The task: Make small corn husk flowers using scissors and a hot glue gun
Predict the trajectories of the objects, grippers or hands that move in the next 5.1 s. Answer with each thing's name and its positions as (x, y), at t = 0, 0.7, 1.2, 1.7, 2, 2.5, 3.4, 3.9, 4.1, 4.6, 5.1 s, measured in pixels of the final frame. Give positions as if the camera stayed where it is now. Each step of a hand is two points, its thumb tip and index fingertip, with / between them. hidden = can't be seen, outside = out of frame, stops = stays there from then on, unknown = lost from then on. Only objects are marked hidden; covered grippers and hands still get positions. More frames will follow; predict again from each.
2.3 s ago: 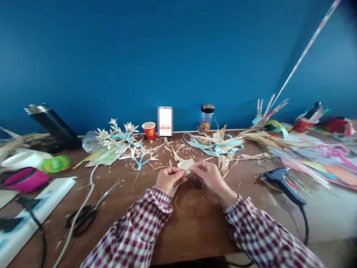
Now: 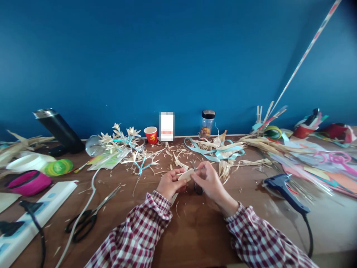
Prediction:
small pale corn husk piece: (186, 176) (186, 178) (184, 178) (181, 172) (180, 174) (180, 173) (166, 166) stops
black-handled scissors: (198, 186) (198, 186) (198, 186) (198, 186) (198, 186) (198, 186) (198, 186) (198, 186) (198, 186) (197, 174) (189, 169)
left hand: (190, 179)/(186, 170) (192, 183)/(190, 174) (190, 184)/(189, 184) (186, 173)/(185, 173) (187, 173)/(185, 171) (184, 172)/(185, 172) (171, 164)/(169, 163) stops
right hand: (193, 174)/(199, 170) (192, 178)/(196, 172) (193, 174)/(194, 167) (186, 180)/(185, 182) (187, 179)/(191, 185) (189, 178)/(189, 185) (195, 184)/(198, 180) (202, 176)/(199, 174) (208, 173)/(203, 171) (210, 172)/(203, 168) (204, 166)/(196, 161)

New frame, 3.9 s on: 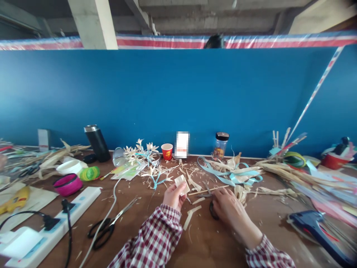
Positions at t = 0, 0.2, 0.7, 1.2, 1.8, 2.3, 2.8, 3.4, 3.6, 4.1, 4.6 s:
small pale corn husk piece: (182, 185) (182, 185) (182, 185) (182, 185) (183, 179) (185, 181) (184, 182) (179, 179) stops
black-handled scissors: (213, 203) (213, 203) (215, 194) (214, 187) (206, 182) (192, 172) (192, 176) (194, 178) (192, 183) stops
left hand: (186, 182)/(185, 182) (187, 182)/(185, 182) (187, 182)/(185, 182) (187, 182)/(185, 182) (187, 178)/(186, 178) (187, 180)/(185, 179) (187, 181)/(186, 179) (181, 178)/(180, 178) stops
right hand: (217, 199)/(213, 196) (223, 197)/(217, 194) (225, 196)/(217, 190) (219, 188)/(211, 182) (207, 198)/(202, 188) (209, 201)/(198, 192) (209, 202)/(198, 194) (209, 202)/(196, 199) (207, 207)/(195, 204) (207, 208)/(194, 209) (207, 208)/(194, 209)

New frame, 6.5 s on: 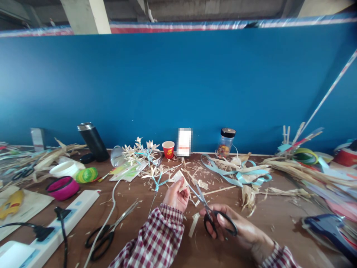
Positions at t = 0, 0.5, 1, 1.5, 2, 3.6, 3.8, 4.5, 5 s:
small pale corn husk piece: (180, 179) (180, 179) (181, 180) (183, 181) (183, 181) (187, 184) (190, 185) (196, 190) (205, 195)
black-handled scissors: (208, 209) (207, 209) (208, 208) (208, 206) (212, 207) (215, 201) (218, 210) stops
left hand: (182, 179)/(182, 179) (182, 178)/(182, 179) (183, 179)/(182, 179) (186, 180)/(185, 180) (186, 180)/(184, 180) (191, 182)/(190, 181) (195, 184)/(193, 183) (203, 188)/(200, 187) (210, 198)/(209, 197)
right hand: (218, 217)/(204, 215) (216, 217)/(203, 215) (217, 216)/(204, 213) (218, 213)/(203, 212) (222, 207)/(206, 212) (220, 210)/(217, 191) (220, 205)/(220, 203) (213, 205)/(213, 197) (211, 203)/(211, 203)

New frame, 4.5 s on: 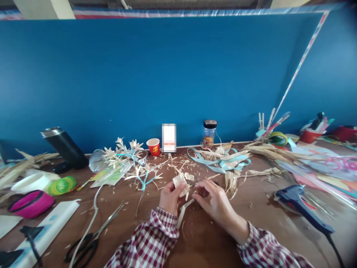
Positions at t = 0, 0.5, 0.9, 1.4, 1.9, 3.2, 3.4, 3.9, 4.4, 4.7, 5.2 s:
small pale corn husk piece: (180, 183) (189, 186) (188, 189) (175, 181) (187, 188) (192, 184) (192, 185) (193, 186) (193, 187) stops
left hand: (187, 181)/(185, 180) (194, 189)/(193, 188) (192, 187)/(192, 186) (179, 179)/(178, 176) (193, 190)/(190, 183) (193, 187)/(191, 187) (192, 188)/(189, 188) (192, 187)/(188, 188) (193, 188)/(183, 187) (193, 188)/(185, 182) (194, 192)/(189, 183)
right hand: (196, 195)/(197, 187) (194, 194)/(195, 193) (197, 189)/(198, 192) (198, 191)/(197, 194) (200, 189)/(195, 178) (198, 186)/(198, 188) (199, 186)/(198, 187) (198, 187)/(199, 187) (198, 187)/(203, 186) (200, 186)/(208, 182) (201, 187)/(208, 182)

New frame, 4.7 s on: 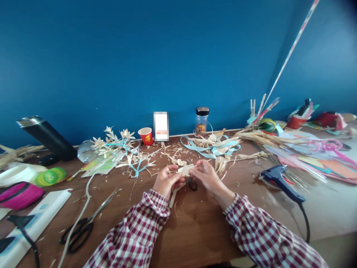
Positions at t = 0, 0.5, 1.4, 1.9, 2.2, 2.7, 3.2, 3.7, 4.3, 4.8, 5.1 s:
small pale corn husk piece: (186, 170) (187, 172) (187, 173) (186, 174) (186, 175) (186, 176) (186, 175) (186, 175) (184, 179) (183, 177) (172, 169)
left hand: (184, 172)/(177, 167) (185, 176)/(181, 168) (191, 182)/(187, 177) (189, 184)/(191, 179) (191, 186)/(192, 179) (190, 182)/(183, 171) (190, 183)/(185, 173) (190, 183)/(185, 173) (191, 180)/(187, 172) (187, 177)/(187, 180) (177, 167)/(177, 168)
right hand: (190, 169)/(198, 166) (191, 170)/(198, 166) (190, 170)/(196, 165) (190, 171)/(195, 166) (190, 171)/(195, 166) (191, 168)/(196, 164) (192, 168)/(196, 164) (191, 168)/(195, 165) (190, 173)/(192, 167) (191, 171)/(192, 166) (193, 183)/(199, 181)

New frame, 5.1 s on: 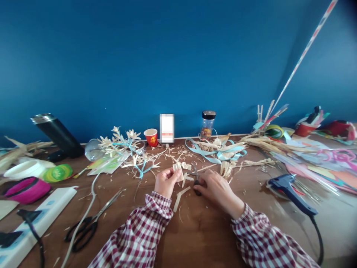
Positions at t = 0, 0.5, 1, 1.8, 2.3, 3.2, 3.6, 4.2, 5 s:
small pale corn husk piece: (178, 172) (170, 167) (162, 165) stops
black-handled scissors: (197, 184) (200, 177) (205, 166) (179, 185) (181, 185) stops
left hand: (183, 170)/(182, 171) (174, 165)/(172, 166) (165, 163)/(163, 165) stops
right hand: (198, 187)/(204, 185) (203, 180)/(205, 183) (209, 170)/(208, 172) (189, 193)/(180, 192) (191, 191)/(181, 192) (193, 189)/(184, 190) stops

